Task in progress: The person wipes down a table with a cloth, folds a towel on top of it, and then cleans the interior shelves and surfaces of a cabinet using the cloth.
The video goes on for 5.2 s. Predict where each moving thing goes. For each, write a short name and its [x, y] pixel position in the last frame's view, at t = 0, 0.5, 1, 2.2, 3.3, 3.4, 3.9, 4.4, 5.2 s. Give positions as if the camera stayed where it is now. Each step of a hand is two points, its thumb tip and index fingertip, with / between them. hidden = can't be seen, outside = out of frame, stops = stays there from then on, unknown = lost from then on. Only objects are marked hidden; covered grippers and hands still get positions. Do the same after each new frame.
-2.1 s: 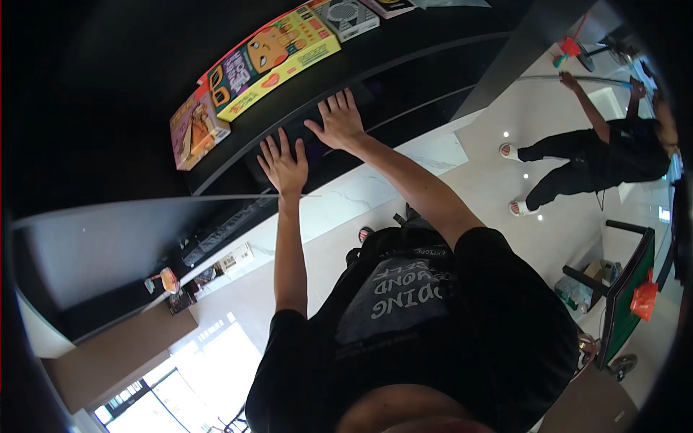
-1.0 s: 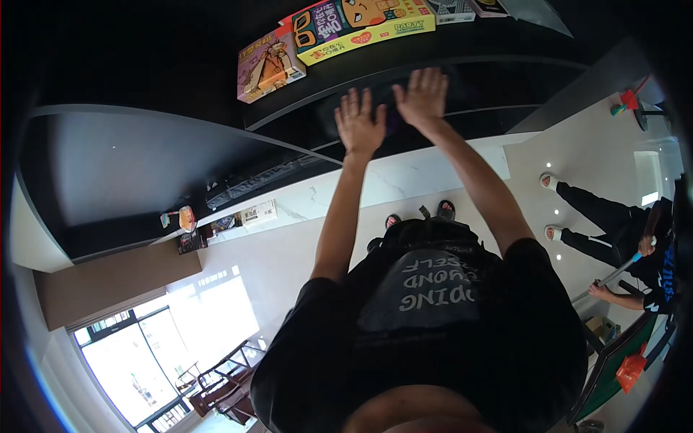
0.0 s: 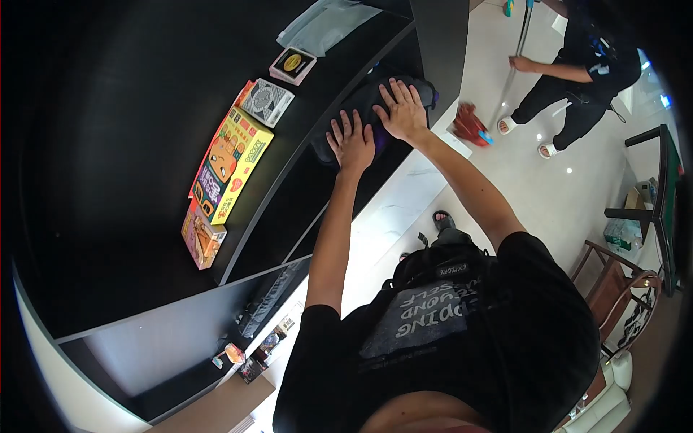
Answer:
dark gray and purple cloth: [376, 115] [382, 105] [355, 136] [355, 147] [419, 79] [415, 80] [414, 67] [423, 77] [380, 129]
left hand: [368, 127]/[353, 111] [366, 106]/[355, 90] [353, 152]/[337, 137] [358, 158]/[335, 146] [419, 70]/[408, 70] [413, 70]/[401, 68] [429, 63]/[422, 60] [439, 71]/[420, 60] [371, 133]/[382, 118]
right hand: [376, 106]/[382, 84] [373, 90]/[381, 71] [357, 123]/[364, 101] [363, 133]/[360, 120] [438, 75]/[445, 65] [437, 80]/[444, 68] [423, 71]/[429, 51] [440, 83]/[442, 70] [389, 139]/[373, 124]

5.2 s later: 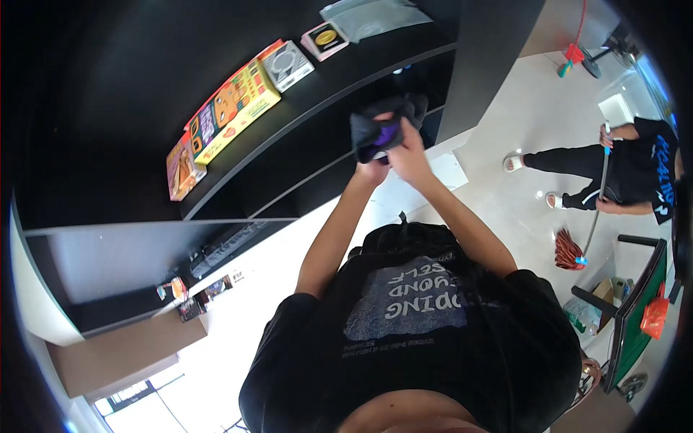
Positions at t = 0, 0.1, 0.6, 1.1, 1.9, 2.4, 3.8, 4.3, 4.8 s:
dark gray and purple cloth: [383, 129] [354, 144] [329, 134] [306, 154] [249, 210] [216, 205] [236, 249] [309, 218] [365, 223]
left hand: [374, 129]/[391, 119] [327, 152]/[347, 137] [317, 147]/[300, 135] [303, 163]/[281, 154] [286, 255]/[269, 249] [314, 298]/[312, 296] [293, 278]/[314, 262] [284, 237]/[292, 229] [330, 224]/[329, 230]
right hand: [386, 142]/[377, 122] [341, 157]/[331, 143] [367, 120]/[392, 112] [309, 143]/[321, 113] [227, 194]/[232, 183] [216, 145]/[202, 147] [237, 216]/[225, 230] [326, 209]/[328, 181] [396, 221]/[394, 206]

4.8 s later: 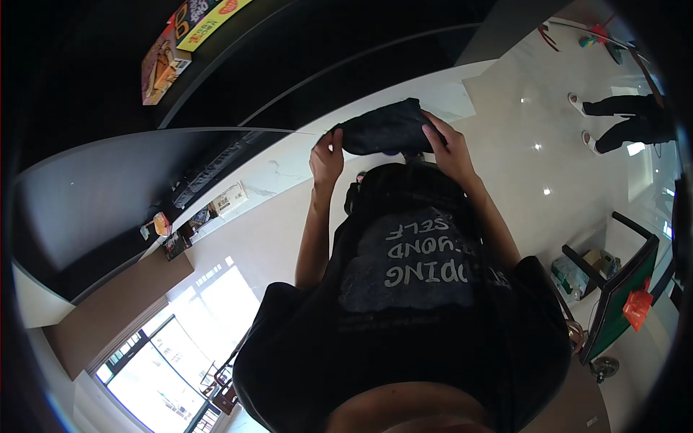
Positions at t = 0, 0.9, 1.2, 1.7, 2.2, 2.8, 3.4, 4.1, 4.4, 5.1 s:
dark gray and purple cloth: [384, 129] [360, 85] [370, 86] [376, 79] [411, 59] [372, 78] [323, 103] [408, 62] [410, 57] [332, 104]
left hand: [340, 130]/[336, 137] [324, 100]/[322, 104] [352, 112]/[341, 100] [369, 79]/[361, 66] [405, 58]/[401, 43] [364, 70]/[358, 56] [311, 107]/[298, 98] [398, 64]/[390, 50] [406, 56]/[399, 42] [313, 102]/[301, 91]
right hand: [427, 128]/[423, 111] [392, 94]/[408, 70] [382, 98]/[385, 83] [373, 78]/[380, 62] [408, 55]/[415, 40] [374, 65]/[378, 52] [304, 107]/[303, 91] [403, 60]/[407, 48] [410, 52]/[415, 41] [307, 103]/[309, 86]

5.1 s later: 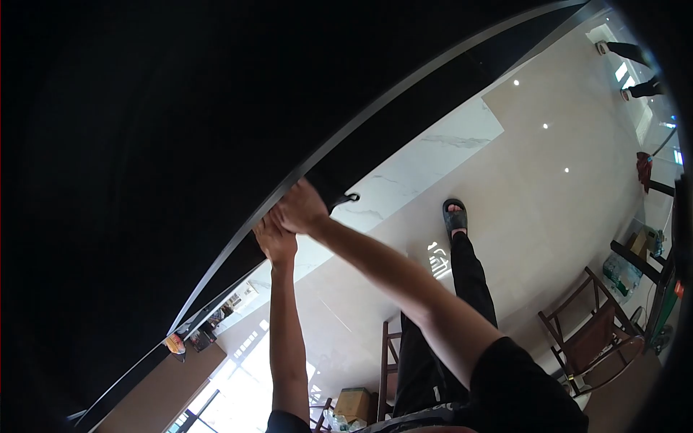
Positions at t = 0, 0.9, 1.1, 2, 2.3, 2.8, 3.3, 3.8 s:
dark gray and purple cloth: [314, 198] [405, 89] [418, 85] [409, 111] [335, 153] [279, 195] [285, 222] [213, 297]
left hand: [283, 206]/[260, 191] [389, 89]/[364, 73] [407, 85]/[388, 64] [396, 97]/[379, 77] [320, 154]/[298, 136] [269, 218]/[251, 200] [302, 281]/[275, 263] [232, 370]/[206, 354]
right hand: [274, 209]/[268, 179] [394, 81]/[398, 52] [417, 77]/[426, 53] [399, 82]/[405, 55] [322, 138]/[327, 107] [267, 214]/[256, 191] [268, 226]/[263, 208] [188, 268]/[181, 263]

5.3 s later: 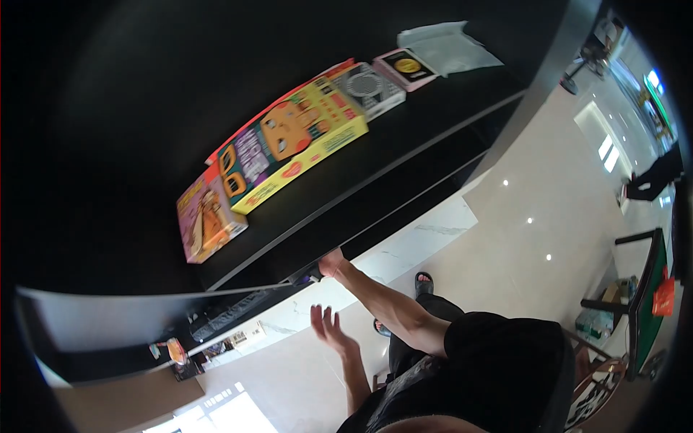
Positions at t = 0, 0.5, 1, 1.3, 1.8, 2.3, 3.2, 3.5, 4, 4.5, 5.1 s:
dark gray and purple cloth: [310, 275] hidden hidden hidden hidden [442, 175] [473, 175] [474, 179] [475, 175] [474, 173] hidden

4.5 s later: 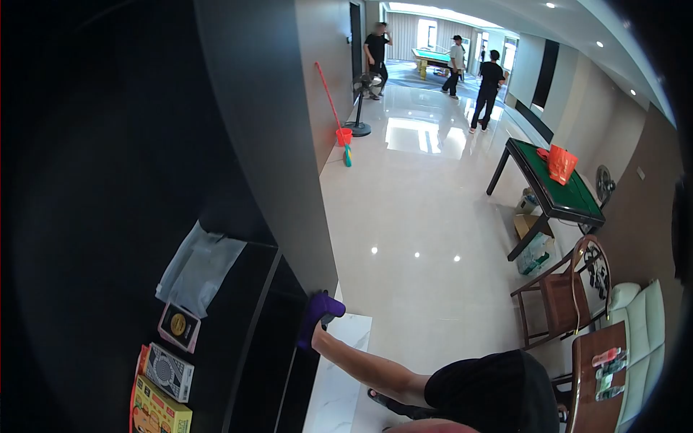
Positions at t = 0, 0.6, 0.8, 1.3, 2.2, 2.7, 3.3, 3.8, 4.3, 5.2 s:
dark gray and purple cloth: [318, 317] hidden hidden hidden [308, 375] [311, 373] [312, 391] [315, 379] outside outside
left hand: [313, 390]/[287, 391] [321, 395]/[295, 395] [322, 398]/[296, 397] [329, 401]/[302, 399] [300, 369]/[289, 365] [305, 375]/[294, 369] [303, 393]/[288, 387] [313, 383]/[293, 375] outside outside
right hand: [323, 337]/[320, 347] [325, 381]/[329, 378] [319, 403]/[321, 400] [333, 373]/[334, 369] [307, 370]/[306, 367] [331, 394]/[305, 372] [318, 405]/[303, 390] [319, 380]/[319, 378] outside outside

